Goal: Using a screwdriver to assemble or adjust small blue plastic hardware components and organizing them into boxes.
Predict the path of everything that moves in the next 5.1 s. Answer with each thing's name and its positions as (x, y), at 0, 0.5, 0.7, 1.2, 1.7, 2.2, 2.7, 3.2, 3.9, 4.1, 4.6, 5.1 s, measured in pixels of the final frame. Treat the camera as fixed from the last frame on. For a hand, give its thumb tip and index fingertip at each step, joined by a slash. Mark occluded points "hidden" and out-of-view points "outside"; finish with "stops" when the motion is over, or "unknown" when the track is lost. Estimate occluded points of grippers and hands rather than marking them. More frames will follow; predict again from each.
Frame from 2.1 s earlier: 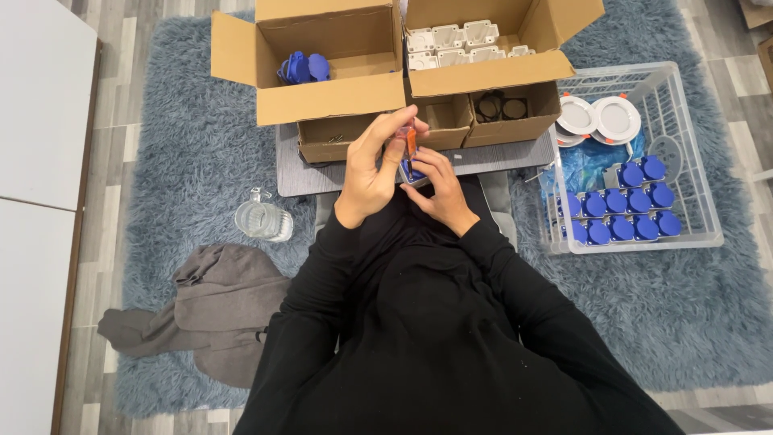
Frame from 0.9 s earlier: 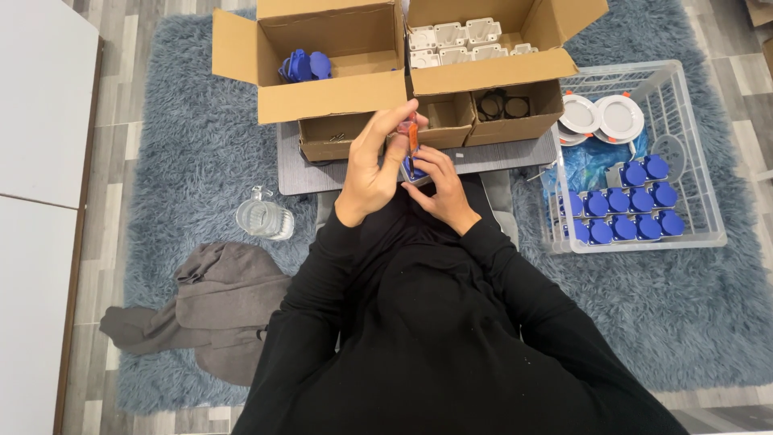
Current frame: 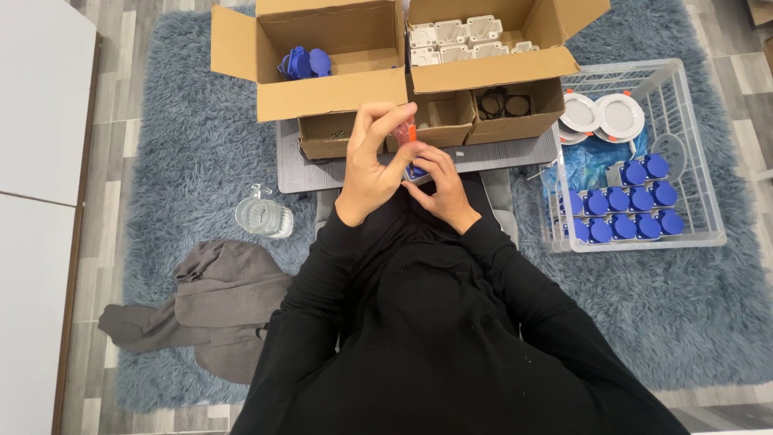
orange-handled screwdriver: (407, 133) (408, 136) (410, 132) (404, 133) (347, 118) (328, 116) (309, 123) (266, 153) (274, 161) (251, 164) (232, 164) (255, 163)
small metal screw: hidden hidden hidden hidden hidden hidden hidden (372, 133) (388, 151) (375, 141) (358, 134) (380, 147)
left hand: (421, 142)/(415, 102) (400, 135)/(414, 100) (422, 145)/(418, 107) (410, 142)/(414, 101) (368, 128)/(327, 86) (344, 121)/(311, 98) (321, 122)/(278, 102) (271, 149)/(190, 147) (280, 160)/(198, 150) (255, 162)/(169, 160) (232, 160)/(150, 162) (257, 162)/(173, 156)
right hand: (401, 179)/(412, 159) (400, 180)/(411, 158) (399, 180)/(411, 159) (403, 180)/(412, 158) (407, 179)/(413, 156) (403, 181)/(408, 158) (401, 181)/(408, 159) (391, 163)/(395, 139) (393, 156)/(388, 144) (381, 140)/(378, 131) (364, 128)/(358, 123) (393, 149)/(380, 140)

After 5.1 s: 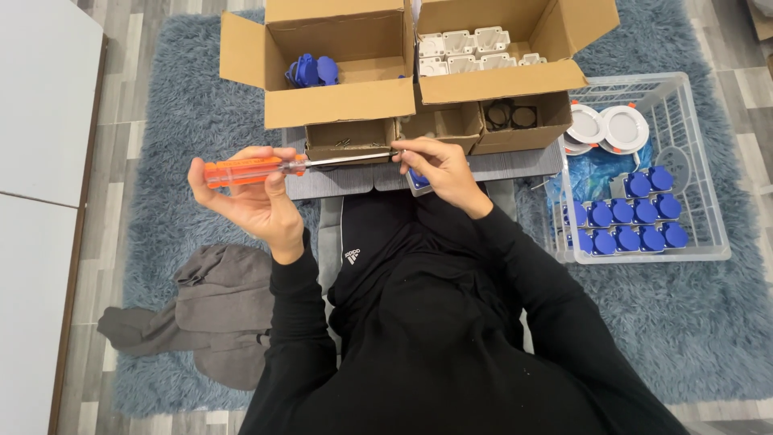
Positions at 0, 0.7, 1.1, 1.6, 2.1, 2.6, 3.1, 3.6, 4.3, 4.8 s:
orange-handled screwdriver: (273, 168) (295, 167) (304, 158) (329, 134) (344, 124) (359, 119) (390, 119) (397, 116) (394, 110) (400, 114)
small metal screw: (396, 153) (406, 159) (410, 162) (401, 158) (405, 155) (406, 159) hidden hidden hidden hidden
left hand: (274, 166)/(191, 160) (298, 165)/(222, 152) (314, 157)/(235, 136) (342, 135)/(286, 102) (363, 132)/(313, 90) (375, 128)/(337, 84) (410, 128)/(390, 85) (407, 114)/(402, 79) (410, 111)/(398, 79) (421, 124)/(408, 84)
right hand: (406, 155)/(394, 145) (414, 163)/(408, 149) (411, 172)/(413, 144) (407, 183)/(413, 183) (413, 183)/(425, 193) stops

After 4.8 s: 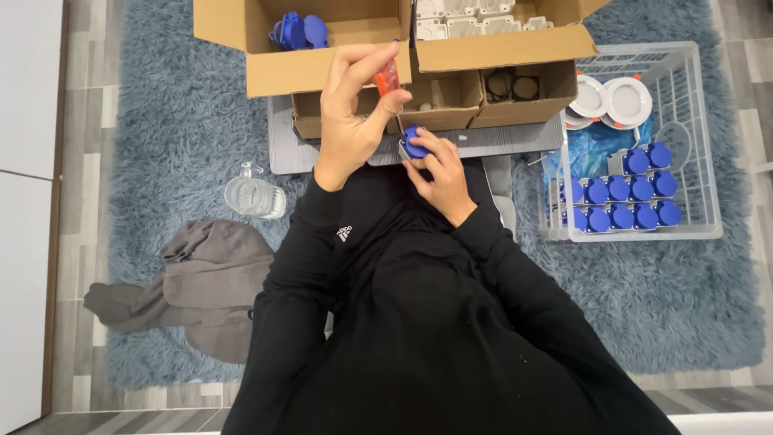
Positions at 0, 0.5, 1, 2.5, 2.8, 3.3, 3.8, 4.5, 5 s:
orange-handled screwdriver: (389, 85) (389, 88) (388, 91) (390, 89) (390, 90) (393, 97) (390, 93) (392, 90) (406, 103)
left hand: (412, 96)/(397, 51) (398, 86)/(390, 44) (385, 81)/(388, 46) (381, 80)/(387, 44) (388, 85)/(389, 48) (388, 90)/(394, 53) (415, 102)/(396, 58) (409, 100)/(395, 54) (402, 101)/(411, 61)

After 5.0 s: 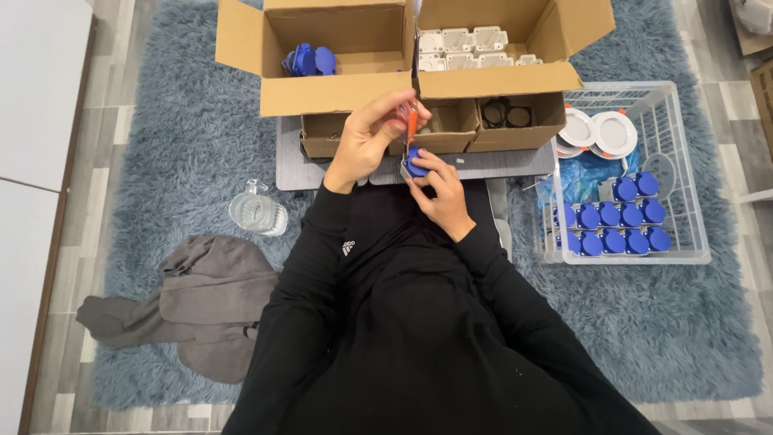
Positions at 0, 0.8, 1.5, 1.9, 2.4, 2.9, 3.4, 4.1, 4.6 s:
orange-handled screwdriver: (409, 124) (417, 212) (424, 248) stops
white socket box with blue cap: (415, 163) (414, 163) (420, 163) (425, 186) (414, 206) (415, 204) (421, 211) stops
left hand: (405, 123)/(415, 88) (420, 222)/(427, 196) (432, 272)/(436, 251) (391, 197)/(398, 191) (389, 197)/(407, 182) (415, 229)/(403, 182) (417, 231)/(410, 191) (417, 233)/(415, 199) (418, 230)/(411, 187)
right hand: (407, 177)/(417, 184) (406, 186)/(416, 182) (409, 181)/(428, 145) (421, 203)/(440, 162) (412, 226)/(426, 184) (418, 223)/(426, 182) (426, 217)/(428, 185) (431, 215)/(428, 188) (421, 229)/(425, 190)

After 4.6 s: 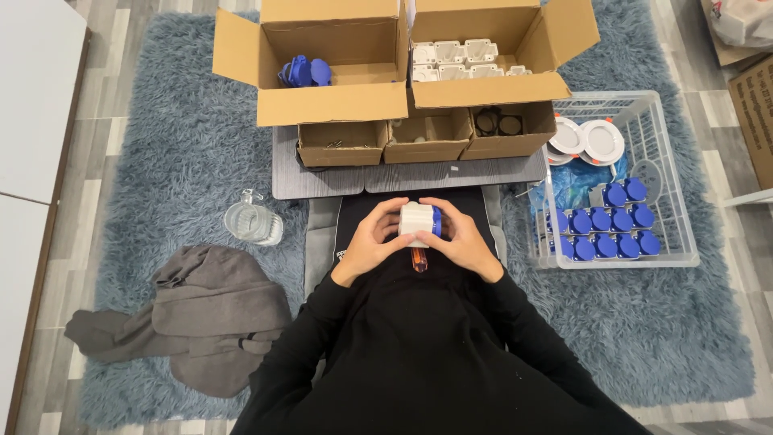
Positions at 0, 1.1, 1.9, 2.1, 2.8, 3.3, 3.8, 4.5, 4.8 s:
white socket box with blue cap: (419, 224) (411, 223) (417, 226) (416, 226) (415, 220) (413, 223) (411, 222) (428, 219) (456, 218)
left hand: (415, 240)/(408, 197) (412, 239)/(408, 203) (405, 236)/(404, 203) (404, 232)/(406, 201) (409, 238)/(404, 199) (407, 236)/(407, 208) (411, 238)/(404, 200) (423, 232)/(422, 202) (444, 242)/(438, 202)
right hand: (418, 239)/(421, 201) (413, 242)/(420, 197) (420, 233)/(419, 206) (416, 239)/(420, 205) (415, 237)/(421, 196) (417, 240)/(422, 199) (416, 242)/(421, 199) (434, 241)/(438, 193) (460, 233)/(463, 192)

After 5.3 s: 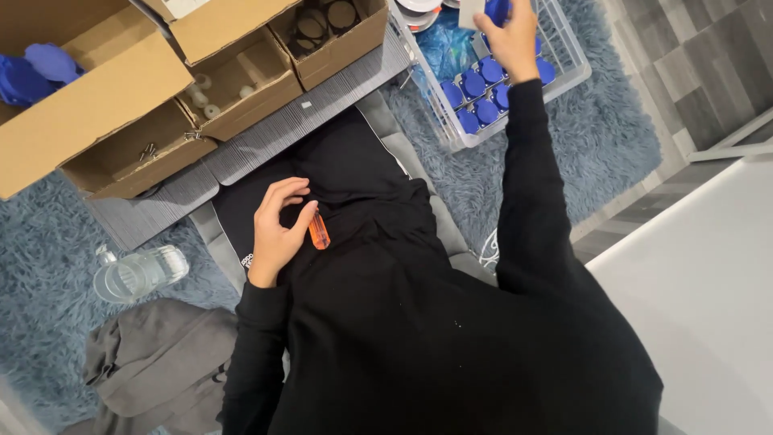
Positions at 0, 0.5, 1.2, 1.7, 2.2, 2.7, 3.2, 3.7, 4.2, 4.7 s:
white socket box with blue cap: (484, 11) (471, 49) (467, 62) stops
blue socket insert with lid: (52, 63) (52, 63) hidden hidden outside (231, 213) (240, 184) (241, 180) (225, 190) (225, 190)
black rubber gasket: hidden hidden hidden hidden hidden hidden hidden (301, 45) (276, 125) (250, 191)
left hand: (313, 206)/(305, 183) (312, 206)/(308, 186) (90, 42)/(28, 28) (85, 78)/(58, 65) (36, 81)/outside (249, 217)/(247, 198) (257, 192)/(259, 190) (261, 198)/(239, 185) (216, 201)/(198, 189) (245, 204)/(242, 198)
right hand: (479, 18)/outside (469, 52)/(469, 29) (439, 94)/(444, 83) (432, 98)/(436, 97) (432, 64)/(433, 54) (305, 68)/(321, 69) (267, 56)/(311, 44) (309, 41)/(299, 37) (292, 126)/(273, 107) (266, 181)/(256, 180)

